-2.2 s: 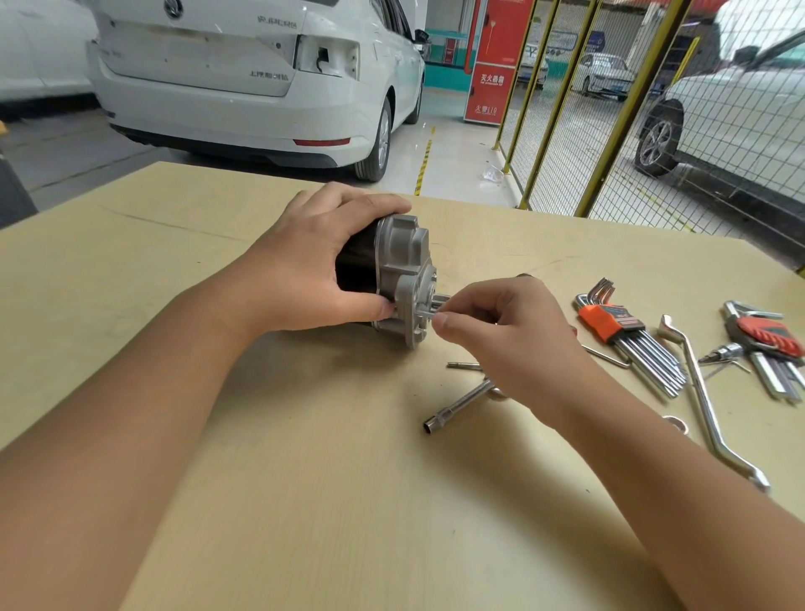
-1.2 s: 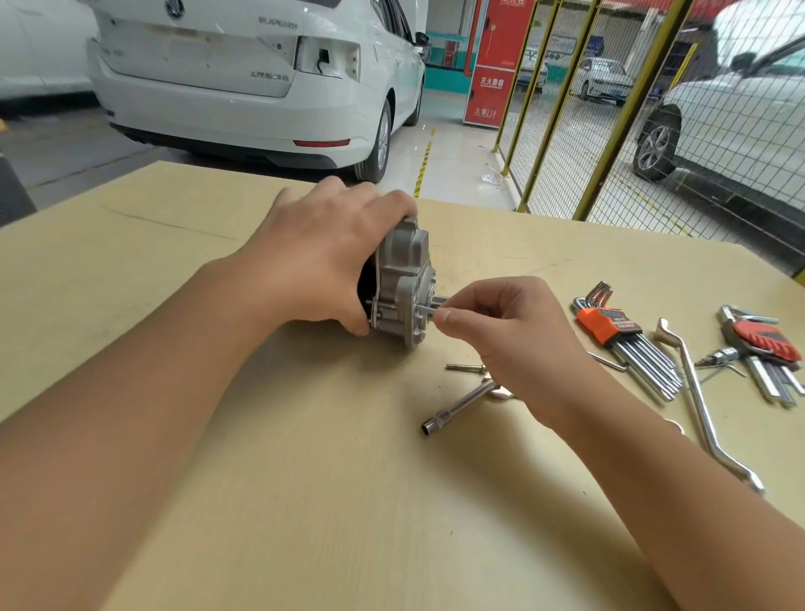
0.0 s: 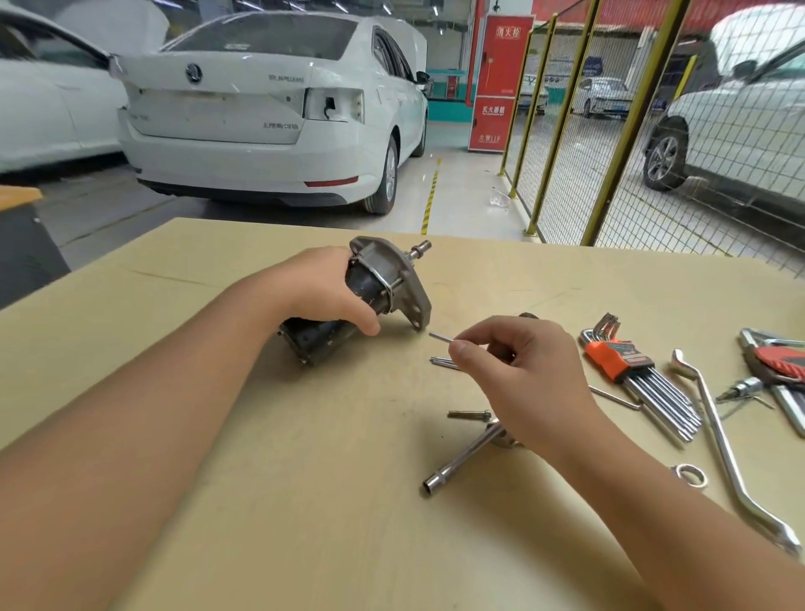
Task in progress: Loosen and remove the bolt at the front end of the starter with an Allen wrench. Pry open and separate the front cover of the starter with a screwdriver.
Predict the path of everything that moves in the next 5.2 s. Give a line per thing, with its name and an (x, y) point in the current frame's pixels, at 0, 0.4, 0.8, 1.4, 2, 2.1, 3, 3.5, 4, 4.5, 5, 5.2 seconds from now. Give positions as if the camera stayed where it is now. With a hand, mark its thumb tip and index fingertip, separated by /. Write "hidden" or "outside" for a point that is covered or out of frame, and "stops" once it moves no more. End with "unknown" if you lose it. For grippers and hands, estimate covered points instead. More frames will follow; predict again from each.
black and silver starter motor: (361, 296) (326, 342) (344, 369) (372, 390) (397, 394) (399, 396) (404, 416) (401, 397) (394, 366) (383, 373) (376, 366) (375, 341)
silver L-shaped Allen wrench: (444, 339) (468, 314) (416, 350) (443, 347) (452, 349) (453, 351) (512, 355) (504, 328) (475, 323) (475, 324) (462, 305) (448, 295)
left hand: (383, 330)/(367, 288) (303, 333)/(360, 297) (334, 364)/(376, 317) (354, 420)/(396, 339) (394, 434)/(412, 355) (399, 431)/(414, 354) (503, 357)/(497, 371) (479, 322)/(464, 350) (443, 391)/(466, 308) (344, 429)/(425, 345) (358, 417)/(396, 305) (368, 394)/(362, 279)
right hand: (453, 342)/(452, 355) (477, 324)/(475, 337) (433, 358)/(426, 373) (460, 354)/(448, 367) (464, 354)/(462, 368) (464, 358)/(459, 369) (534, 274)/(495, 292) (512, 307)/(561, 380) (501, 314)/(534, 360) (500, 321)/(498, 345) (487, 295)/(478, 320) (480, 280)/(481, 310)

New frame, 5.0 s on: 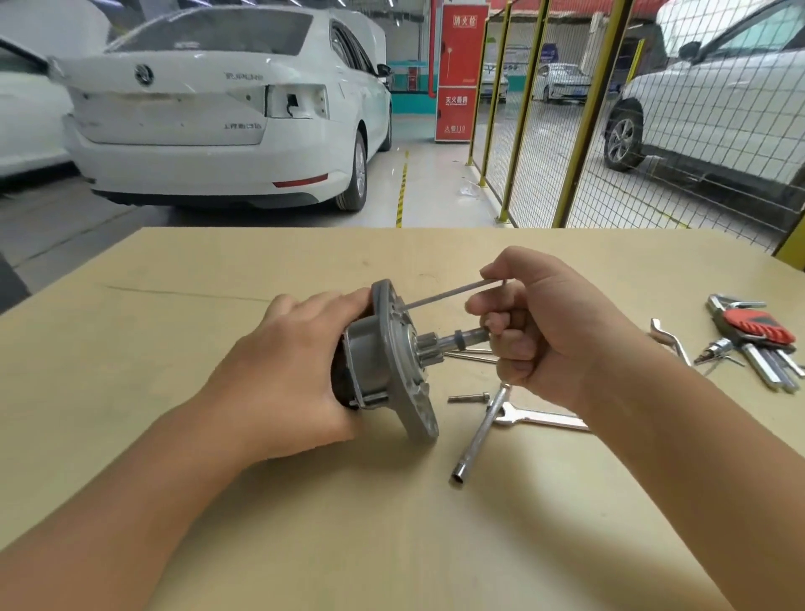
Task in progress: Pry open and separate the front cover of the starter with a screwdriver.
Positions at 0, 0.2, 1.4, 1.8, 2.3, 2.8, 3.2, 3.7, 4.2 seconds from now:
black and silver starter motor: (374, 359) (368, 335) (364, 348) (370, 346) (366, 345) (381, 340) stops
silver L-shaped Allen wrench: (453, 292) (439, 284) (458, 318) (460, 326) (471, 319) (473, 323) (465, 323) (476, 330) (472, 318)
left hand: (361, 411)/(387, 297) (366, 388)/(351, 275) (371, 267)/(368, 262) (361, 280)/(360, 254) (346, 290)/(337, 271) (371, 334)/(367, 336) (371, 337)/(368, 348) stops
right hand: (476, 281)/(470, 306) (468, 267)/(474, 295) (501, 298)/(485, 315) (491, 288)/(464, 319) (524, 293)/(480, 302) (502, 333)/(483, 318) (498, 312)/(490, 338) (507, 314)/(520, 313) (503, 324)/(516, 309)

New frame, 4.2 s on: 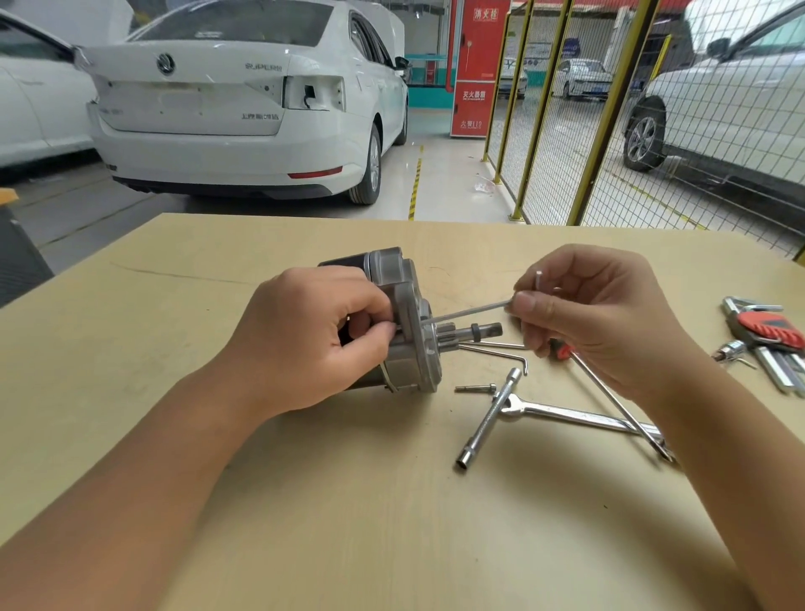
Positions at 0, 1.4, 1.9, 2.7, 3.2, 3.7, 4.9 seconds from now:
right hand: (513, 315)/(527, 301) (518, 288)/(520, 355) (530, 298)/(510, 285) (522, 325)/(511, 318) (538, 305)/(526, 275) (535, 341)/(515, 321) (542, 320)/(515, 300)

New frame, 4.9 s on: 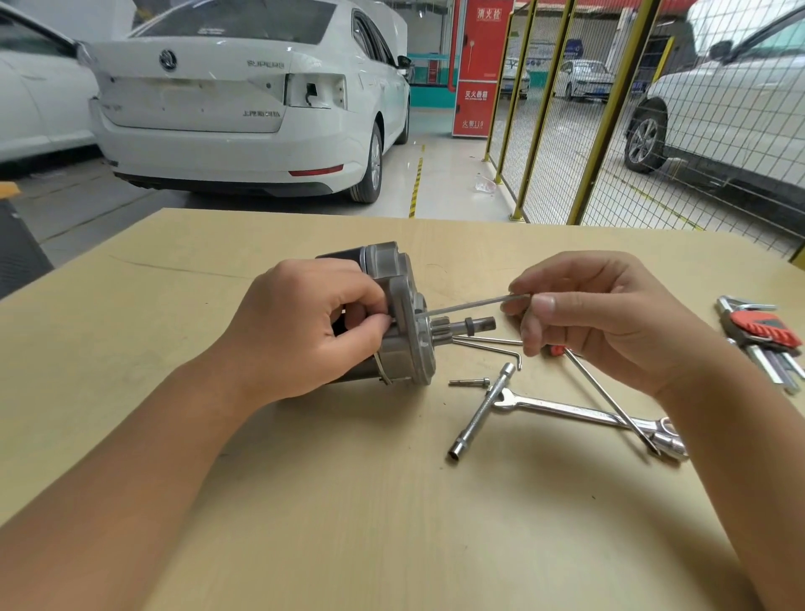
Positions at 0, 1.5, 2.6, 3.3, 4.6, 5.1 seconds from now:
right hand: (533, 313)/(508, 293) (528, 302)/(514, 297) (536, 279)/(523, 289) (513, 310)/(517, 313) (517, 310)/(520, 311) (550, 278)/(521, 302)

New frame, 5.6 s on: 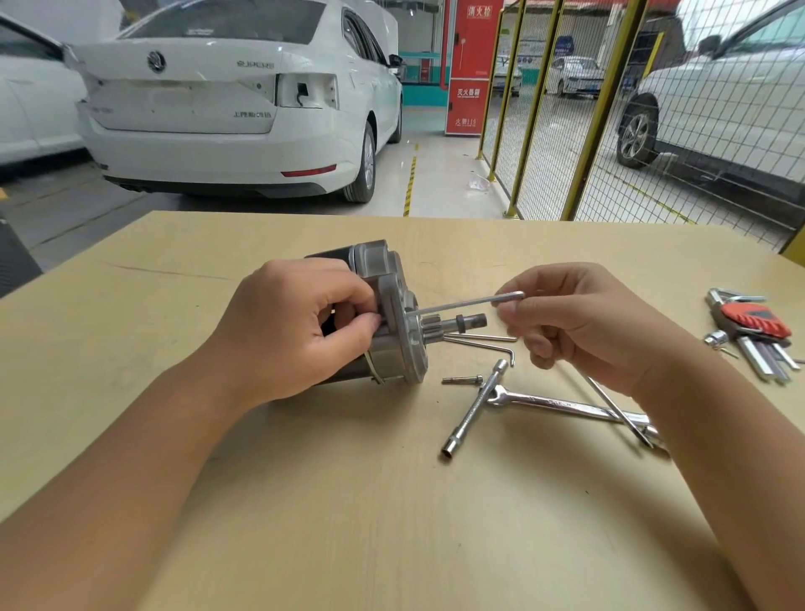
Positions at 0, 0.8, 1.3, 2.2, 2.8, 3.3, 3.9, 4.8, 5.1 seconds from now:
right hand: (502, 324)/(495, 314) (522, 308)/(495, 306) (498, 322)/(504, 324) (514, 339)/(488, 305) (517, 285)/(508, 256) (526, 276)/(515, 261) (534, 292)/(514, 296) (526, 292)/(514, 261) (538, 279)/(537, 282)

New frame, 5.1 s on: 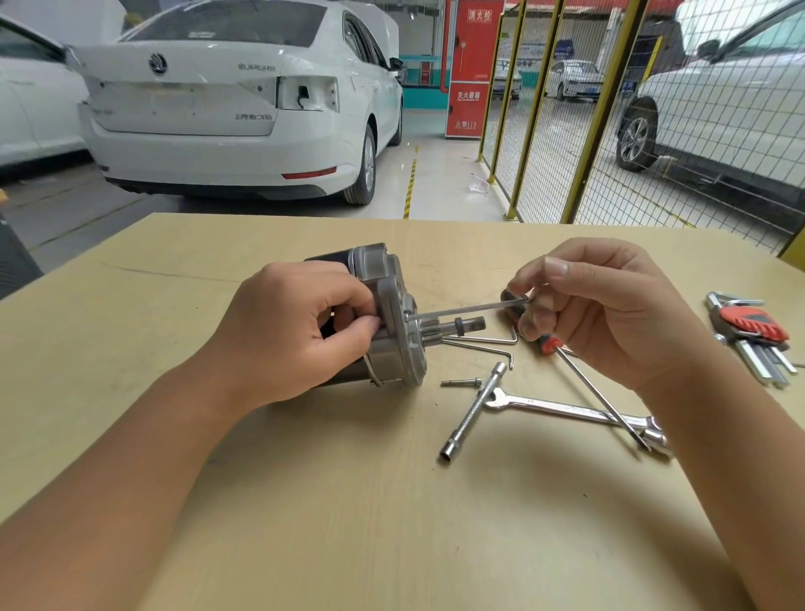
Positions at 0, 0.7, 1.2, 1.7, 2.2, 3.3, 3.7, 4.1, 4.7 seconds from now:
right hand: (536, 282)/(536, 285) (510, 306)/(507, 301) (528, 259)/(506, 287) (521, 302)/(497, 296) (510, 296)/(502, 312) (507, 336)/(474, 296) (498, 319)/(503, 322) (511, 274)/(533, 335) (530, 277)/(513, 302)

